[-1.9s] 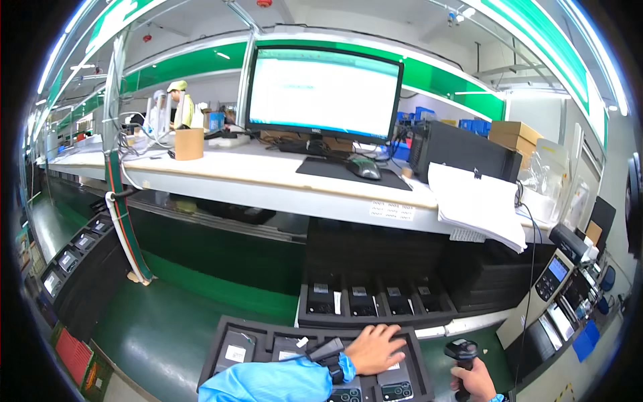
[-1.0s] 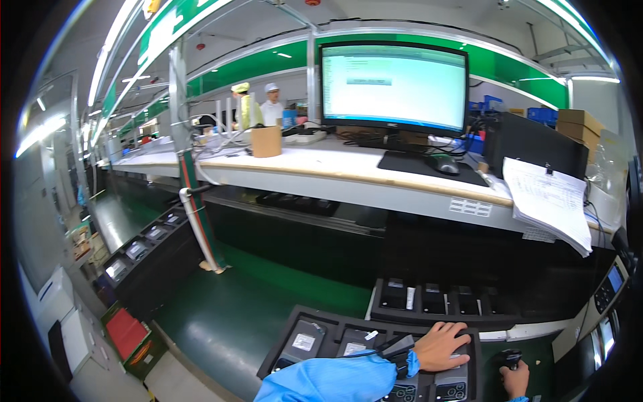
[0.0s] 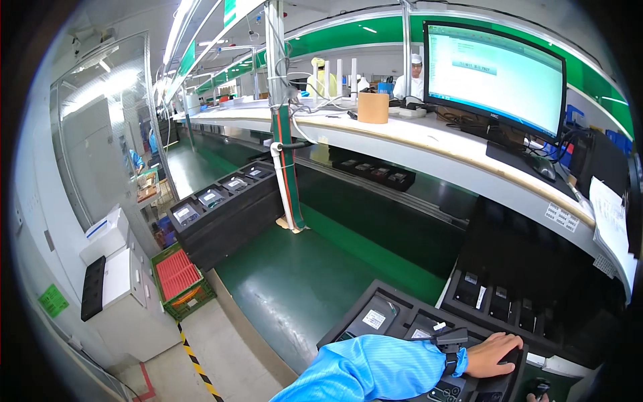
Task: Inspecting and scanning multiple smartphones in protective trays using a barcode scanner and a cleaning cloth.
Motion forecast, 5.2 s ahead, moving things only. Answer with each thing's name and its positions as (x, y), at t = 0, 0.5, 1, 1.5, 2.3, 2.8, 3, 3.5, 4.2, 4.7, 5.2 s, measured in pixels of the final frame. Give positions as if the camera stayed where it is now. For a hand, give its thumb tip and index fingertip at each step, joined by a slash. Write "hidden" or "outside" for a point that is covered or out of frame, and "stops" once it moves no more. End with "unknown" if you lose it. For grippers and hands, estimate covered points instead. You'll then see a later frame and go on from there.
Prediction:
black barcode scanner: (540, 390) (539, 391) (533, 396) (533, 396) (533, 396) (534, 399) (546, 391) (480, 383) (509, 379) outside (544, 398)
dark smartphone: (446, 390) (446, 390) (446, 390) (446, 390) (446, 390) (446, 390) (450, 379) (452, 371) (456, 377) (459, 373) (453, 374)
left hand: (506, 367)/(516, 346) (509, 364)/(514, 345) (510, 361)/(513, 343) (511, 360)/(513, 343) (505, 361)/(513, 344) (494, 370)/(506, 348) (472, 361)/(480, 346) (470, 347)/(479, 340) (478, 351)/(483, 344) (488, 351)/(488, 339) (483, 345)/(485, 330)

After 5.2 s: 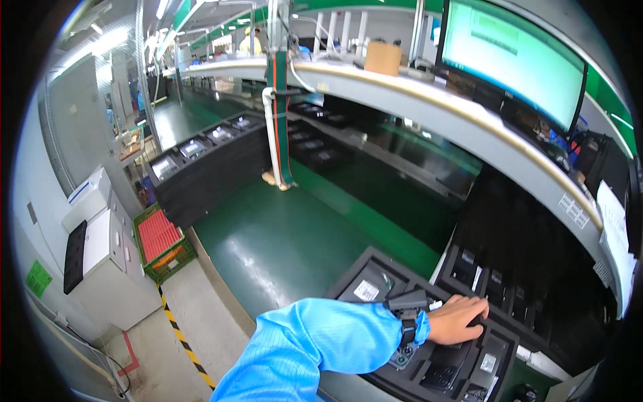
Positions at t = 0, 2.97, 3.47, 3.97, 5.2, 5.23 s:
left hand: (477, 331)/(480, 316) (488, 323)/(492, 309) (487, 325)/(490, 312) (484, 326)/(488, 314) (484, 329)/(481, 320) (482, 328)/(480, 321)

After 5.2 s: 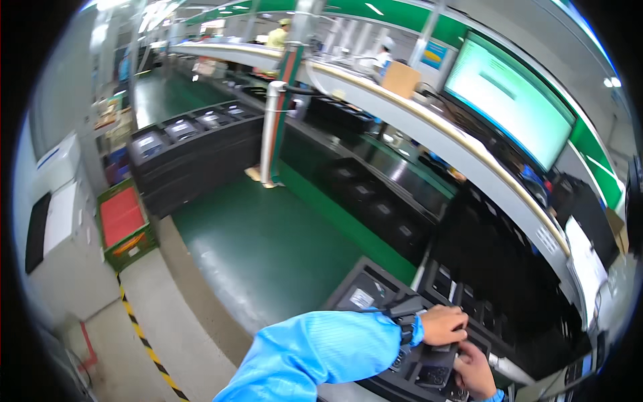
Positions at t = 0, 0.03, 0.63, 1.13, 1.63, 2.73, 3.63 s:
black barcode scanner: hidden hidden (525, 373) (539, 338) (450, 330) (528, 395) (520, 389)
dark smartphone: (437, 362) (435, 362) (458, 351) stops
blue smartphone: (399, 359) (399, 359) (399, 359) (399, 359) (399, 359) (399, 359) (380, 343)
black foam tray of phones: (374, 204) (374, 204) (374, 204) (423, 219) (397, 204) (261, 229) (264, 230)
left hand: (462, 334)/(458, 327) (460, 334)/(456, 328) (410, 261)/(409, 247) (412, 267)/(409, 246) (415, 244)/(398, 236) (198, 232)/(193, 234) (428, 328)/(432, 310)
right hand: (450, 365)/(450, 354) (450, 361)/(450, 348) outside/(508, 400) (491, 383)/(509, 366) (416, 348)/(439, 326) outside/(508, 393) outside/(506, 395)

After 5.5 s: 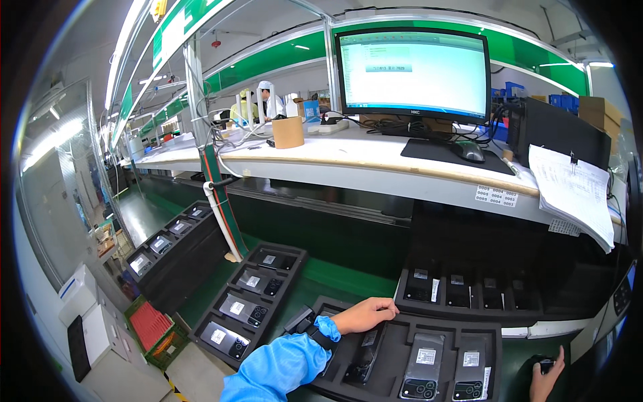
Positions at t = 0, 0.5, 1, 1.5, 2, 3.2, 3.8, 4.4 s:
black barcode scanner: (545, 366) (524, 382) (524, 382) (524, 382) (524, 382) (499, 363) (314, 367) (551, 369)
left hand: (393, 315)/(389, 319) (402, 307)/(397, 316) (398, 319)/(393, 319) (400, 313)/(404, 309) (399, 319)/(405, 313) (352, 314)/(350, 300) (347, 305)/(347, 296) (350, 328)/(349, 301)

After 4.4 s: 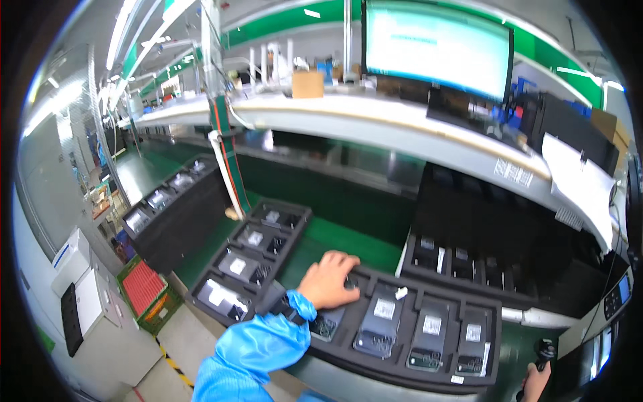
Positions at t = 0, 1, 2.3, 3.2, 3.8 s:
black barcode scanner: (544, 356) (532, 351) (535, 353) (533, 349) (533, 346)
dark smartphone: (332, 312) (322, 305) (319, 303) (317, 301) (314, 300)
left hand: (356, 291)/(355, 262) (343, 285)/(346, 273) (341, 283)/(343, 271) (334, 284)/(338, 273) (335, 280)/(338, 269)
right hand: (533, 364)/(539, 357) (527, 367)/(527, 367) (524, 368)/(525, 366) (524, 371)/(525, 370) (528, 365)/(543, 354)

